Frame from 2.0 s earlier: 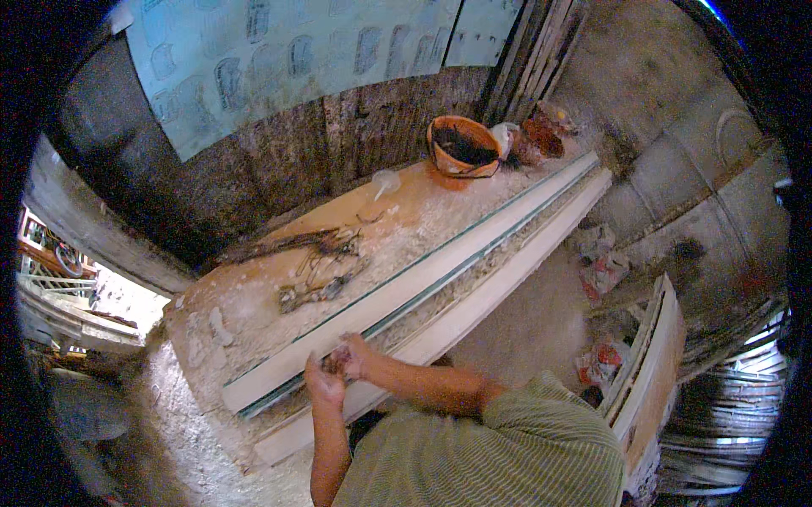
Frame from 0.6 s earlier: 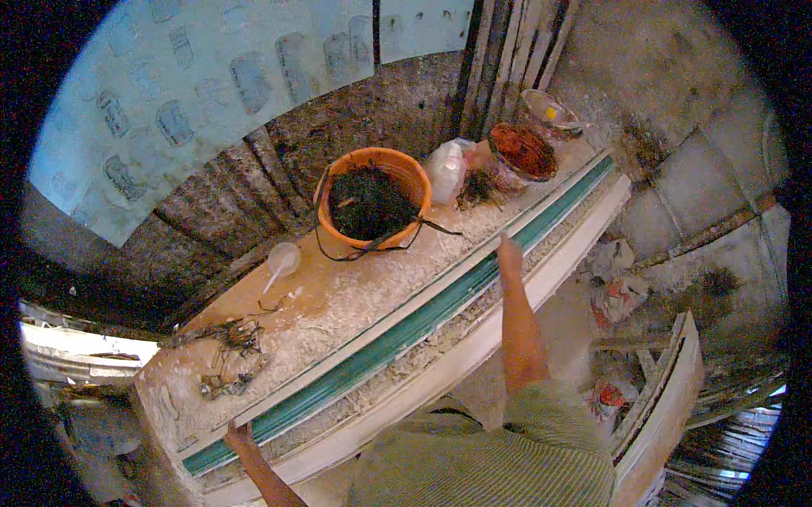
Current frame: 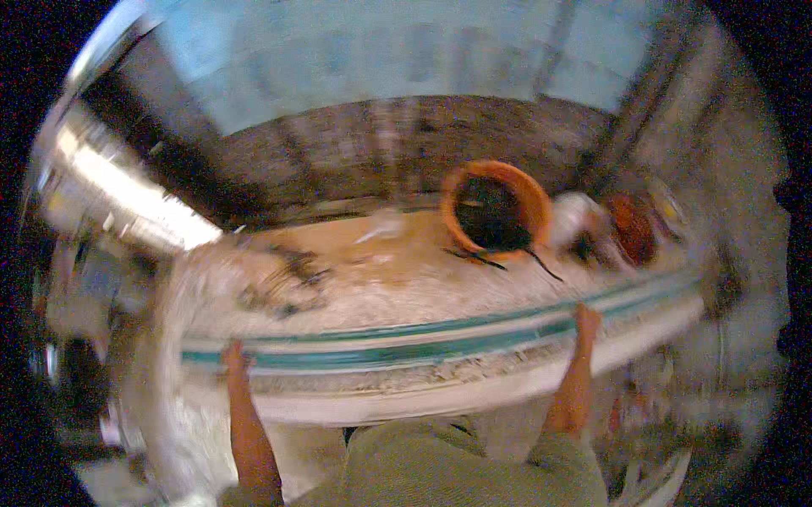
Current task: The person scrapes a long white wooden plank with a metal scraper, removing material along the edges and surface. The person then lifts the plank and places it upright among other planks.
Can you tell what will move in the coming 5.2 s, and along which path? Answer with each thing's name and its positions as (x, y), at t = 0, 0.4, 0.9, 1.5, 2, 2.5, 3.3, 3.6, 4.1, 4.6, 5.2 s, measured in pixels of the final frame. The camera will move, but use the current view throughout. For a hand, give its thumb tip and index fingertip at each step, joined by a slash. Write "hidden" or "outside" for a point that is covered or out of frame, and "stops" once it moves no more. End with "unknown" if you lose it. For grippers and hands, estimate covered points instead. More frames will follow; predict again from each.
long white plank: (406, 340) (367, 318) (346, 304) (451, 291) stops
long white plank: (425, 399) (425, 399) (425, 399) (425, 399) (377, 383) (414, 381) (468, 375) (482, 356) (467, 361) (444, 374) (413, 376)
left hand: (237, 340)/(238, 339) (259, 330)/(242, 337) (229, 406)/(224, 411) (185, 394)/(192, 393) (175, 404)/(180, 395) (234, 396)/(245, 395) (250, 389)/(255, 390) (251, 373)/(254, 374) (265, 376)/(267, 377) (265, 399)/(264, 398) (284, 385)/(271, 387)
right hand: (573, 311)/(580, 304) (569, 282)/(579, 286) (490, 289)/(495, 286) (326, 368)/(336, 362) (372, 403)/(378, 398) (367, 399)/(367, 401) (549, 368)/(554, 367) (565, 347)/(567, 354) (607, 332)/(605, 338) (616, 344)/(622, 342) (607, 320)/(614, 324)

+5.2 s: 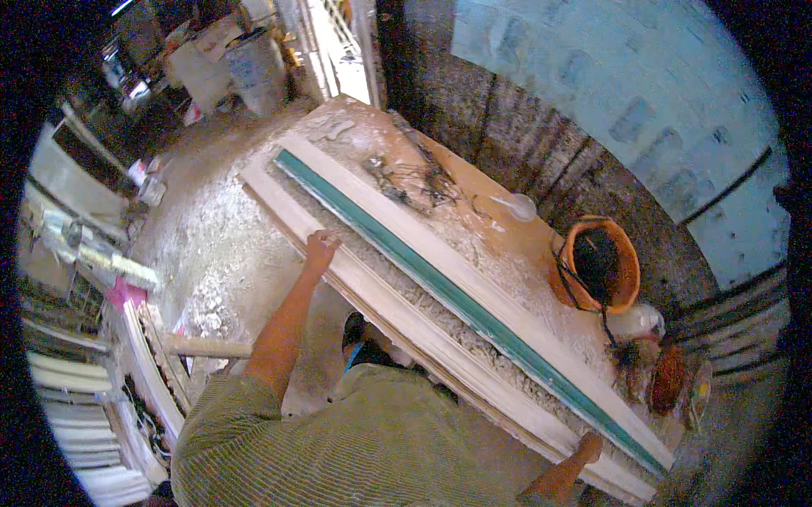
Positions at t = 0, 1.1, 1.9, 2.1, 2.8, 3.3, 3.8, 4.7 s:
long white plank: (425, 336) (367, 315) stops
metal scraper: hidden (445, 178) (477, 181) (476, 189) (413, 185) (324, 159) (341, 170) hidden
left hand: (339, 243)/(327, 236) (254, 217)/(247, 212) (266, 216)/(260, 207) (271, 214)/(265, 207) (318, 211)/(308, 189) (342, 217)/(342, 195) (333, 217)/(338, 195) (370, 280)/(367, 254)
right hand: (591, 432)/(592, 442) (448, 199)/(455, 188) (478, 170)/(479, 175) (475, 189)/(471, 192) (418, 194)/(422, 183) (327, 168)/(330, 162) (333, 184)/(342, 179) (597, 373)/(598, 374)

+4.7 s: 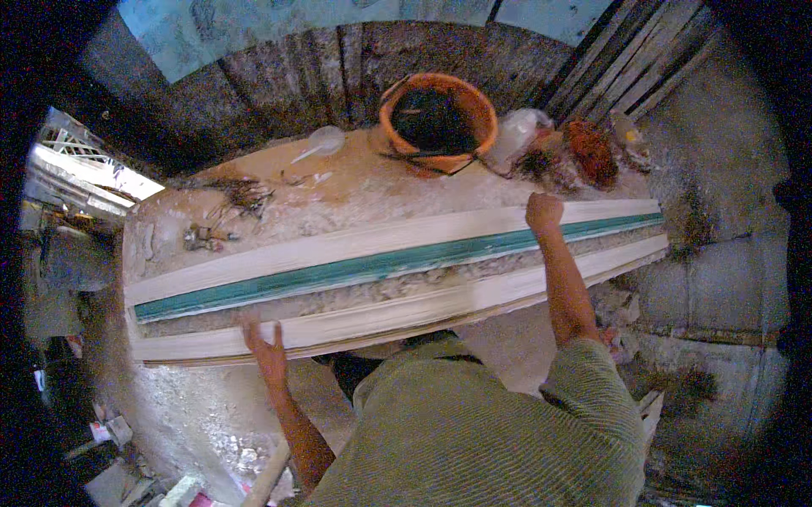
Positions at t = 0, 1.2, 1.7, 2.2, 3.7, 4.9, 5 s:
metal scraper: hidden (627, 198) (651, 204) (657, 209) (291, 260) (147, 316) (151, 325)
left hand: (279, 327)/(256, 312) (572, 289)/(565, 279) (630, 247)/(630, 236) (630, 265)/(629, 255) (357, 398)/(342, 390) (151, 342)/(152, 341) (153, 340)/(155, 338)
right hand: (522, 205)/(524, 205) (633, 206)/(633, 204) (657, 210)/(655, 203) (661, 213)/(657, 212) (307, 259)/(303, 253) (146, 325)/(149, 313) (152, 333)/(156, 321)

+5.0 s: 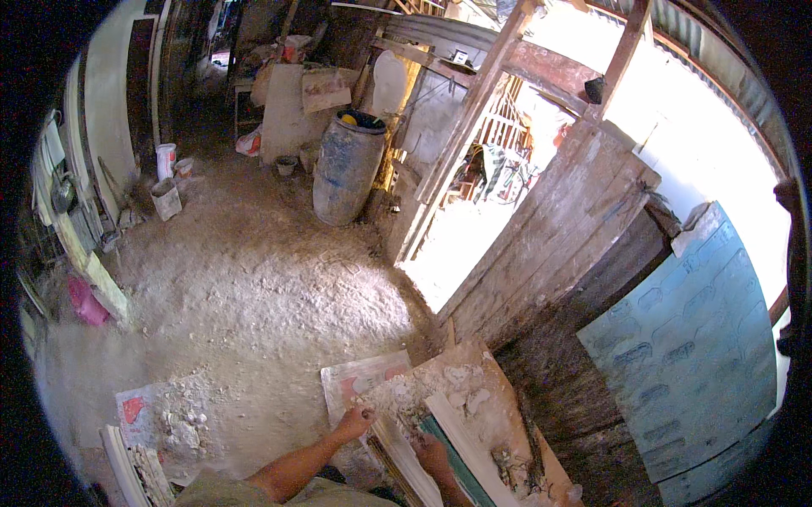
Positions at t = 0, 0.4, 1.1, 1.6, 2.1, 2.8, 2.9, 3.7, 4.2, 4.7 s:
metal scraper: (412, 432) (412, 448) (417, 461) (395, 438) (413, 465) (439, 500) outside outside outside outside
left hand: (377, 419)/(370, 412) (378, 424)/(371, 422) (376, 426)/(371, 426) (375, 426)/(369, 420) (359, 423)/(361, 411) (367, 409)/(363, 404) (381, 414)/(378, 409) outside outside outside
right hand: (411, 442)/(416, 436) (409, 459)/(416, 452) (412, 473)/(420, 467) (393, 446)/(400, 438) (397, 457)/(403, 452) outside outside outside outside unknown

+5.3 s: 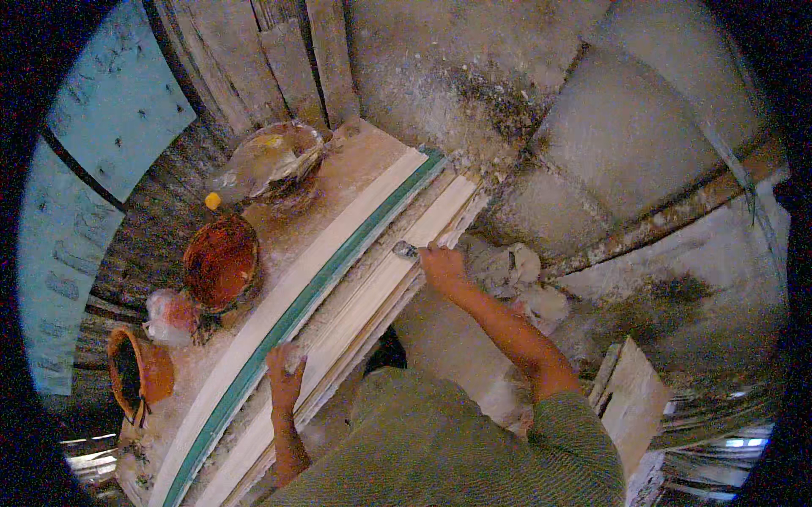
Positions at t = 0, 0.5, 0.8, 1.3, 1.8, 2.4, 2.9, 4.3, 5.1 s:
metal scraper: (409, 251) (473, 179) (481, 172) (469, 200) (380, 333) (366, 337) (291, 436) outside hidden
left hand: (303, 364)/(289, 347) (417, 258)/(414, 243) (422, 270)/(414, 260) (462, 271)/(448, 270) (418, 326)/(406, 331) (363, 388)/(355, 392) (324, 414)/(316, 419) outside outside
right hand: (428, 261)/(427, 255) (482, 188)/(481, 182) (488, 181)/(485, 177) (470, 193)/(465, 190) (388, 319)/(378, 316) (377, 319)/(369, 314) (309, 409)/(302, 404) outside outside

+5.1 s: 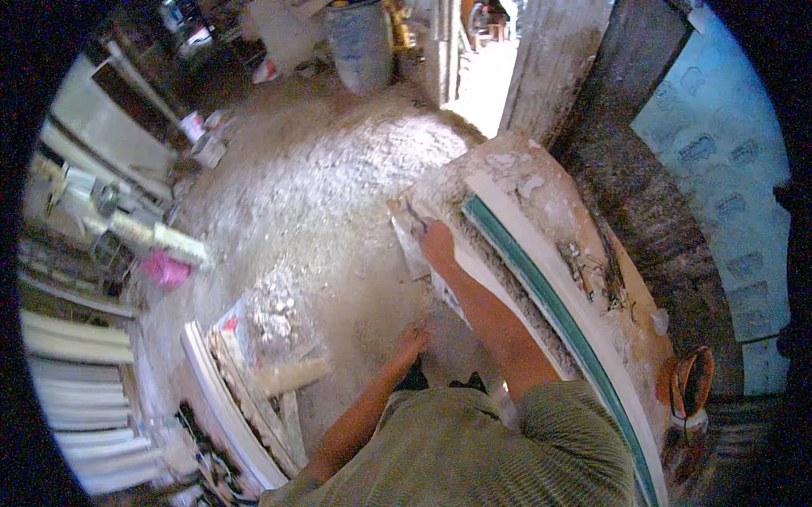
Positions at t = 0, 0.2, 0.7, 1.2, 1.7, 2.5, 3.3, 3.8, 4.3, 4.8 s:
long white plank: (577, 304) (577, 304) (577, 304) (577, 304) (577, 304) (577, 304) (577, 304) (577, 304) (577, 304) (574, 362)
long white plank: (514, 317) (514, 317) (514, 317) (514, 317) (514, 317) (595, 454) (581, 418) (617, 383) (617, 376) (615, 382)
metal scraper: (415, 217) (451, 180) hidden hidden hidden hidden (634, 299) stops
left hand: (430, 335)/(427, 322) (399, 314)/(399, 306) (447, 312)/(448, 306) (558, 405)/(560, 399) (598, 370)/(598, 360) (548, 366)/(532, 358) (563, 406)/(556, 389) (604, 360)/(584, 341) (611, 344)/(594, 333) (603, 352)/(581, 340)
right hand: (421, 227)/(430, 225) (453, 191)/(461, 187) (536, 337)/(545, 329) outside (572, 505)/(576, 503) (613, 493)/(626, 480) outside/(625, 505) (647, 482)/(649, 481) (649, 471)/(652, 467) (647, 473)/(654, 466)

